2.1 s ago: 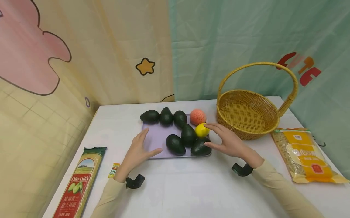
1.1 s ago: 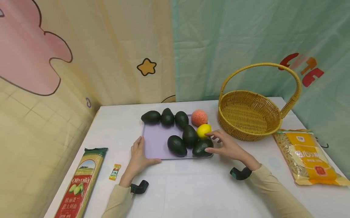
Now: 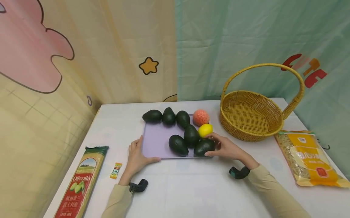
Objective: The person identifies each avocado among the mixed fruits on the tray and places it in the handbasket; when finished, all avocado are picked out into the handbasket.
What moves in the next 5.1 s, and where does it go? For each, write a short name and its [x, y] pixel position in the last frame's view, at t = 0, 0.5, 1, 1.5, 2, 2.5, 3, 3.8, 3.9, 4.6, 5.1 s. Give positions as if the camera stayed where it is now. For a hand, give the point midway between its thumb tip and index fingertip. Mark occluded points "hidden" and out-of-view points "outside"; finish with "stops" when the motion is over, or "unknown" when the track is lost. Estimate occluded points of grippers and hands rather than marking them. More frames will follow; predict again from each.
dark green avocado: [204, 147] [206, 147] [209, 141] [217, 126] [240, 102] [250, 91] [245, 99] [240, 106] stops
right hand: [204, 147] [205, 146] [208, 140] [218, 123] [242, 99] [253, 87] [248, 94] [245, 101] [245, 101] [247, 101] [251, 95]

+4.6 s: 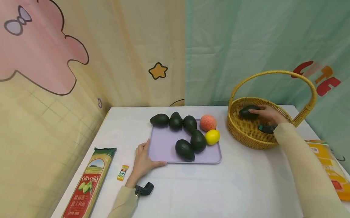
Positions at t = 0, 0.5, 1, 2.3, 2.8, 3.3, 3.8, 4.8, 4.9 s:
dark green avocado: [185, 150] [185, 150] [185, 150] [185, 150] [185, 148] [182, 148] [181, 149] [196, 132] [202, 129]
right hand: [256, 107] [260, 101] [247, 114] [181, 146] [179, 147] [176, 149] [174, 149] [195, 127] [200, 124]

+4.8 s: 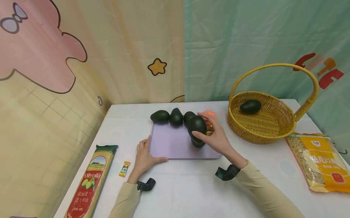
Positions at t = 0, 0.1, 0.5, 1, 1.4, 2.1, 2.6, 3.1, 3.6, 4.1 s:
dark green avocado: [197, 128] [202, 126] [228, 112] [254, 100] [265, 101] [266, 108] [264, 110] stops
right hand: [195, 124] [200, 120] [228, 107] [255, 95] [266, 94] [269, 101] [266, 103] stops

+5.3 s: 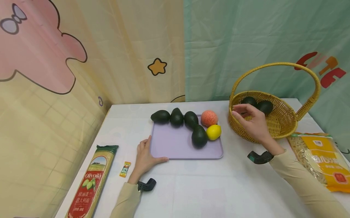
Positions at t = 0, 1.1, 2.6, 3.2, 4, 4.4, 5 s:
dark green avocado: [199, 137] [199, 137] [196, 140] [196, 142] [211, 123] [222, 115] [247, 101]
right hand: [234, 111] [196, 131] [189, 141] [190, 142] [210, 120] [223, 112] [250, 95]

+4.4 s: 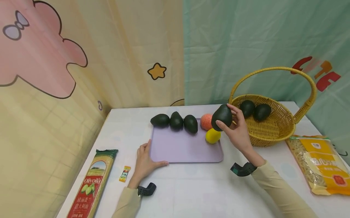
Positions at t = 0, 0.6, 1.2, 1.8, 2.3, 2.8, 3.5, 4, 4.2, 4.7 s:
dark green avocado: [221, 117] [246, 103] [242, 108] [239, 112] stops
right hand: [223, 114] [249, 98] [242, 103] [238, 106] [239, 104] [241, 105] [242, 105] [222, 108] [209, 108] [191, 111]

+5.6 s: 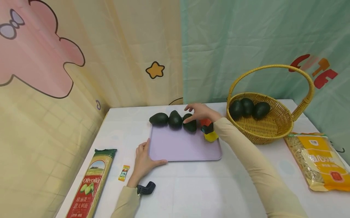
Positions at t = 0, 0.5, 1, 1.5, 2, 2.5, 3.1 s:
dark green avocado: [190, 122] [190, 122] [190, 123] [191, 121] [190, 115] [193, 108] hidden
right hand: [183, 116] [183, 119] [184, 120] [185, 116] [186, 110] [192, 102] unknown

